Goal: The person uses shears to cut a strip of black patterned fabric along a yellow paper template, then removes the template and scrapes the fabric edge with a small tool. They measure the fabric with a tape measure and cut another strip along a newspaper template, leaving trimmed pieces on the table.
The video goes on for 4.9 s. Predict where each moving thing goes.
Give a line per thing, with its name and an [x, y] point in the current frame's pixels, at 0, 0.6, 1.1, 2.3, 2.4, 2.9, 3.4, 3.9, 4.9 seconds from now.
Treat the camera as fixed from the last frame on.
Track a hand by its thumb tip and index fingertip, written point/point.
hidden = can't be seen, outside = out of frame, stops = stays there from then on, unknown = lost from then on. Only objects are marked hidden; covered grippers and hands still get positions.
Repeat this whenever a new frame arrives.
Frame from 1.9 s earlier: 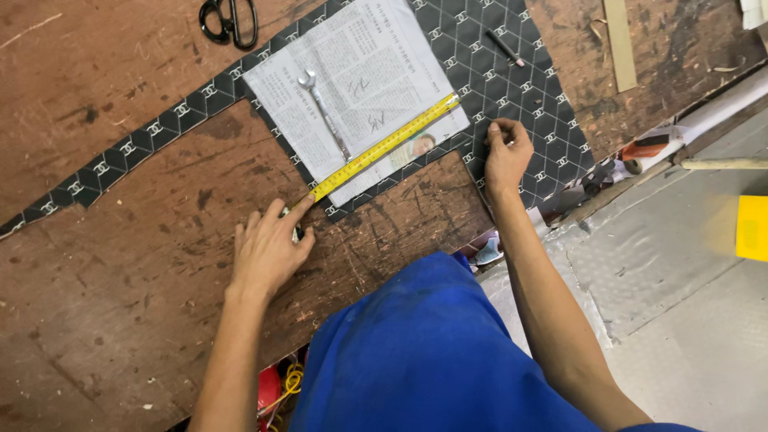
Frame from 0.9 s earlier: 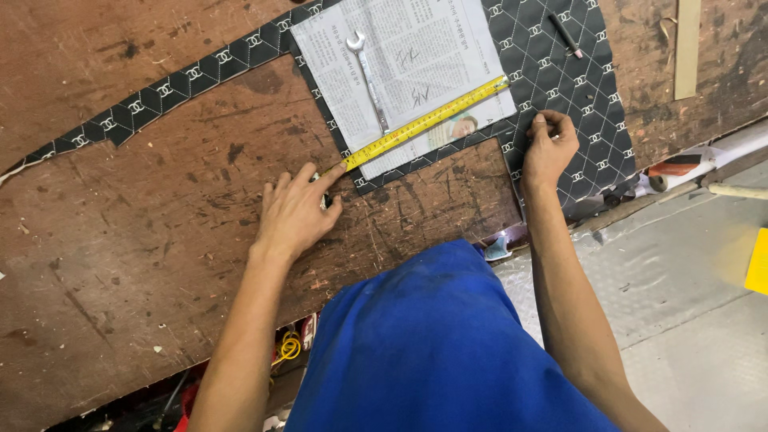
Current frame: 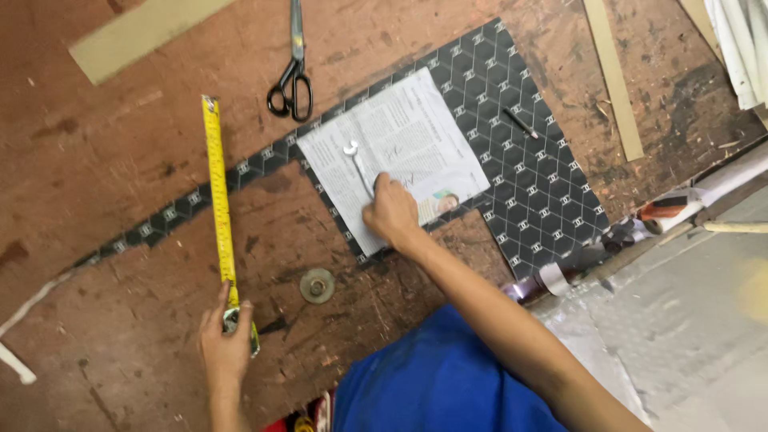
tape measure: [239, 328] [254, 337] [256, 313] [281, 306] stops
silver wrench: [364, 175] [559, 124] [571, 129] stops
black shears: [294, 66] [294, 66] [294, 66] [294, 66] [294, 66] [294, 66] [284, 91] [394, 256] [410, 259]
left hand: [248, 305]/[224, 282] [260, 311]/[235, 293] [277, 299]/[208, 279] [309, 257]/[309, 237] [319, 249]/[322, 225] [295, 87]/[261, 42] [310, 44]/[304, 25] [405, 231]/[415, 217] [463, 205]/[479, 196]
right hand: [372, 204]/[381, 188] [553, 139]/[559, 130] [474, 160]/[490, 139] [596, 73]/[593, 46] [604, 66]/[600, 46] [411, 314]/[394, 305] [364, 297]/[358, 288] [395, 304]/[379, 285] [389, 272]/[382, 264]

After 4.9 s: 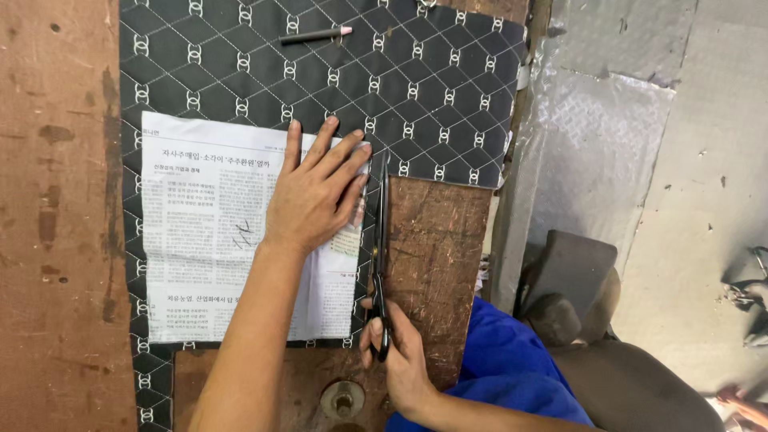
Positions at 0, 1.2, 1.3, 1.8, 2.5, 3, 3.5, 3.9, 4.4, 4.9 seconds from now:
black shears: [379, 266] [383, 243] [382, 245] [386, 248] [486, 189] [463, 163] [466, 148] [467, 141] [460, 136] [444, 131]
left hand: [363, 177]/[366, 148] [364, 176]/[363, 147] [364, 177]/[364, 147] [363, 178]/[363, 148] [362, 178]/[356, 155] [353, 185]/[354, 153] [362, 180]/[355, 149] [364, 175]/[357, 144] [366, 174]/[357, 145] [363, 169]/[338, 146]
right hand: [374, 319]/[363, 305] [369, 290]/[361, 278] [369, 290]/[361, 277] [377, 297]/[368, 285] [544, 207]/[516, 226] [520, 165]/[498, 178] [522, 157]/[499, 162] [519, 151]/[495, 154] [519, 148]/[496, 152] [500, 143]/[480, 146]

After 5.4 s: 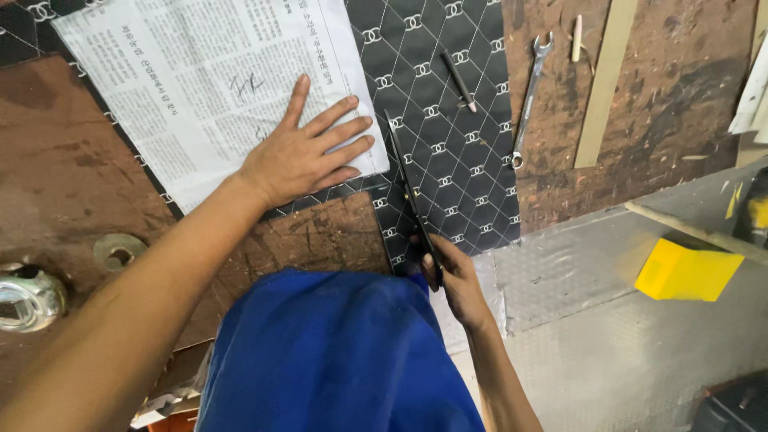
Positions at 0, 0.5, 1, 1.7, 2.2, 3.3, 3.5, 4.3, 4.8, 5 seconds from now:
black shears: [414, 204] [414, 200] [408, 181] [401, 158] [394, 128] [381, 86] [381, 85] [382, 87] [373, 45] [374, 46]
right hand: [423, 255]/[414, 240] [425, 254]/[413, 240] [421, 235]/[408, 222] [414, 217]/[406, 203] [410, 198]/[398, 185] [397, 157]/[385, 151] [401, 160]/[386, 153] [404, 155]/[386, 151] [392, 119]/[380, 116] [392, 118]/[380, 117]

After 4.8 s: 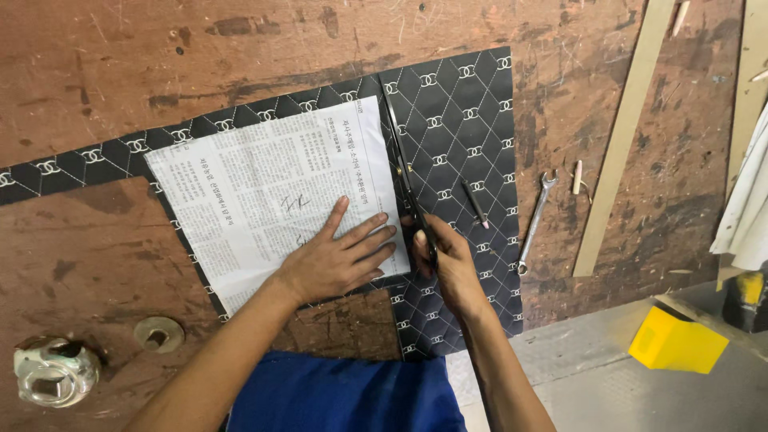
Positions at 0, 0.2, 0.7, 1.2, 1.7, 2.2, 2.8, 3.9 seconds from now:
black shears: [407, 182] [408, 181] [409, 186] [447, 140] [562, 76] [566, 83] stops
black marking pencil: [475, 204] [475, 204] [475, 204] [475, 204] [475, 204] [521, 166] [519, 150] [519, 150]
black patterned rectangular offcut: hidden hidden hidden [458, 229] [458, 229] [458, 229] [458, 215] outside
left hand: [378, 276]/[390, 249] [379, 274]/[391, 248] [379, 269]/[391, 242] [379, 260]/[391, 234] [376, 252]/[388, 226] [373, 252]/[390, 230] [371, 248]/[392, 225] outside
right hand: [416, 231]/[403, 222] [415, 229]/[404, 221] [421, 233]/[404, 226] [449, 187]/[437, 180] [543, 139]/[565, 123] [513, 160]/[534, 146] [490, 285]/[520, 270] unknown

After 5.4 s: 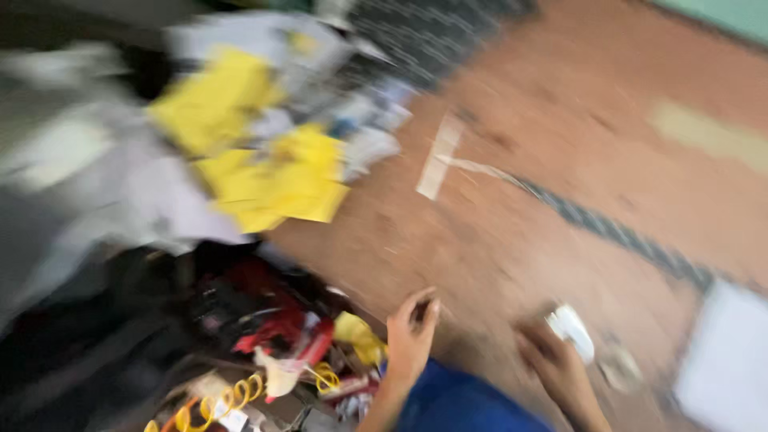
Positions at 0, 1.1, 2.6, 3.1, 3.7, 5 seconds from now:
black shears: outside outside outside outside outside [697, 352]
left hand: [428, 305]/[423, 292] [478, 332]/[483, 321] [686, 390]/[690, 371] [653, 366]/[656, 348] [645, 296]/[653, 280] [654, 301]/[660, 287]
right hand: [524, 342]/[519, 323] [507, 372]/[506, 352] outside outside outside [680, 391]/[654, 379]

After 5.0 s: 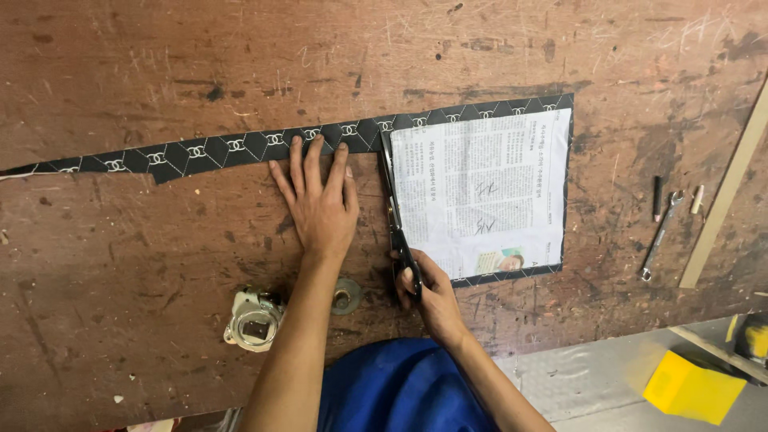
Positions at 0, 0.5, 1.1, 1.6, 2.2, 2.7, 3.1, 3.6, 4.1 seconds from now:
black shears: [396, 220] [393, 203] [521, 265] [644, 176] [664, 208] stops
newspaper template: [480, 194] [480, 194] [480, 194] [480, 194] [462, 185] [490, 245] stops
black patterned fabric: [478, 192] [478, 192] [478, 192] [475, 199] [450, 179] [478, 234] [467, 228] [477, 230] [476, 230]
left hand: [346, 172]/[343, 148] [348, 172]/[345, 147] [332, 178]/[329, 151] [413, 286]/[389, 262] [405, 263]/[363, 265] [390, 226]/[358, 203] [411, 288]/[399, 282] [439, 301]/[422, 275] [449, 303]/[424, 274]
right hand: [402, 270]/[391, 256] [397, 251]/[388, 242] [510, 308]/[505, 297] [607, 211]/[625, 196] [520, 133]/[539, 78] [562, 267]/[585, 239] [560, 242]/[574, 223] [549, 225]/[556, 209] [550, 224]/[556, 209]

